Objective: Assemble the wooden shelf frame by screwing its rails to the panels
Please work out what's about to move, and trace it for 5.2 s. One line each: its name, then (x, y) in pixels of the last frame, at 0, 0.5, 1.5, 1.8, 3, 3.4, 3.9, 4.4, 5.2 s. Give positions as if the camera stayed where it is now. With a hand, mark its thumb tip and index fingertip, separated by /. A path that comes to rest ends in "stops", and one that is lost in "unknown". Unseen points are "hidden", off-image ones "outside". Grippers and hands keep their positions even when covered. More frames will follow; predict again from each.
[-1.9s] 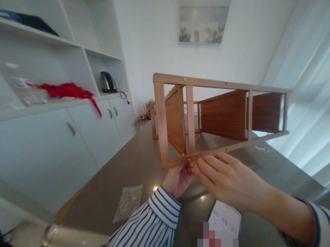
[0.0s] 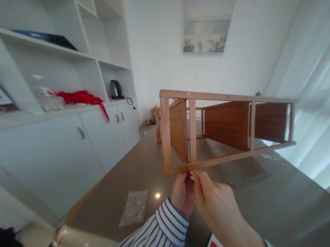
small metal screw: (190, 169) (190, 164) stops
left hand: (192, 170)/(191, 171) (184, 167)/(190, 168) (163, 168)/(187, 169) stops
right hand: (199, 178)/(196, 182) (198, 174)/(196, 178) (196, 174)/(196, 177) (195, 174)/(195, 179) (205, 187)/(196, 179) (203, 189)/(193, 178) (202, 189)/(193, 179) (200, 187)/(192, 179) (198, 187)/(190, 177)

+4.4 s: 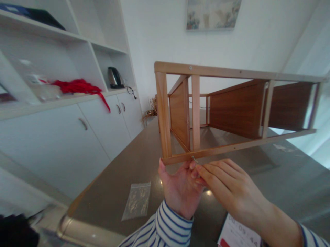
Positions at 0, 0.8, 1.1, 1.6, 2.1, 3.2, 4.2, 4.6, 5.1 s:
wooden shelf frame: (229, 111) (228, 111) (228, 111) (228, 111) (228, 111) (232, 115) (233, 126) (231, 127) (229, 128)
metal hex key: (196, 162) (196, 162) (195, 162) (195, 162) (195, 162) (195, 165) (242, 176) stops
left hand: (164, 160)/(189, 163) (164, 160)/(189, 163) (163, 161)/(189, 162) (164, 161)/(190, 164) (164, 161)/(189, 162) (163, 161)/(185, 166) (160, 167)/(176, 172) (158, 168)/(173, 170) (165, 165)/(173, 166)
right hand: (207, 187)/(196, 176) (204, 185)/(194, 173) (203, 186)/(195, 173) (202, 185)/(194, 173) (200, 182)/(194, 172) (201, 189)/(195, 180) (245, 162)/(237, 149) (238, 161)/(233, 159) (227, 162)/(228, 158)

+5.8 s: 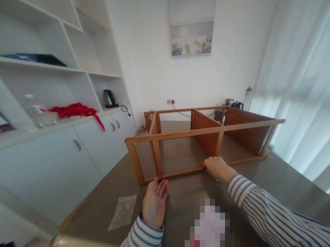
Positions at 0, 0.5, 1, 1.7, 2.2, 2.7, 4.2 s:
wooden shelf frame: (204, 140) (204, 139) (204, 140) (201, 142) (202, 141) (202, 141) (201, 131)
left hand: (156, 182)/(159, 180) (200, 172)/(200, 167) (207, 170)/(205, 171) (204, 173)/(203, 174) (208, 175)/(205, 174) (208, 172)/(206, 174) (206, 165)/(207, 160)
right hand: (205, 170)/(205, 164) (226, 171)/(227, 173) (230, 179)/(228, 181) (216, 202)/(213, 192) (222, 176)/(219, 172) (216, 173)/(215, 170) (213, 163)/(211, 157)

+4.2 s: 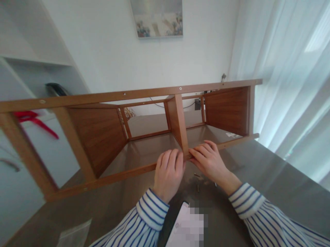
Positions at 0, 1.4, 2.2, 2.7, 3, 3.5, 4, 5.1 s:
small metal screw: (197, 176) (197, 176) hidden hidden (191, 164) (188, 158) (185, 159) (184, 158)
left hand: (183, 163)/(184, 157) (180, 155)/(181, 145) (179, 153)/(181, 153) (179, 153)/(180, 152) (178, 153)/(180, 154) (176, 153)/(182, 152) (175, 152)/(182, 146) (175, 153)/(183, 146)
right hand: (191, 160)/(189, 152) (189, 159)/(186, 150) (201, 174)/(203, 175) (200, 175)/(198, 176) (196, 170)/(192, 168) (194, 165)/(190, 162) (189, 163)/(187, 162) (188, 162)/(184, 159)

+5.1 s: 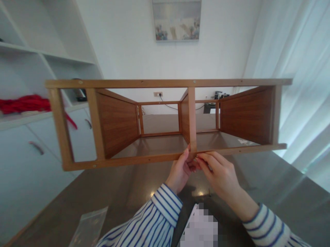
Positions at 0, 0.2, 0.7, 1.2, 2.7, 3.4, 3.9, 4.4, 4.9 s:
metal hex key: hidden hidden hidden (226, 183) (203, 161) (201, 162) stops
left hand: (188, 151)/(195, 146) (188, 151)/(195, 146) (188, 151)/(194, 146) (187, 149)/(195, 146) (188, 149)/(197, 148) (188, 150)/(198, 152) (188, 150)/(195, 146) stops
right hand: (200, 161)/(197, 159) (201, 161)/(197, 159) (199, 164)/(197, 158) (237, 185)/(229, 184) (213, 174)/(207, 167) (208, 174)/(201, 168) (204, 171)/(200, 166) (204, 174)/(197, 165) (203, 171)/(199, 168)

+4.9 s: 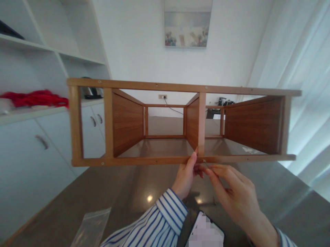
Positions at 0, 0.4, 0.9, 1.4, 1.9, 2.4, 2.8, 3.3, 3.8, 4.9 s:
right hand: (211, 176)/(208, 173) (211, 174)/(210, 173) (214, 179)/(205, 169) (215, 180)/(206, 170) (215, 176)/(207, 172) (213, 181)/(203, 171) (213, 176)/(207, 173) (217, 173)/(218, 166) (221, 180)/(214, 173) (211, 178)/(206, 172)

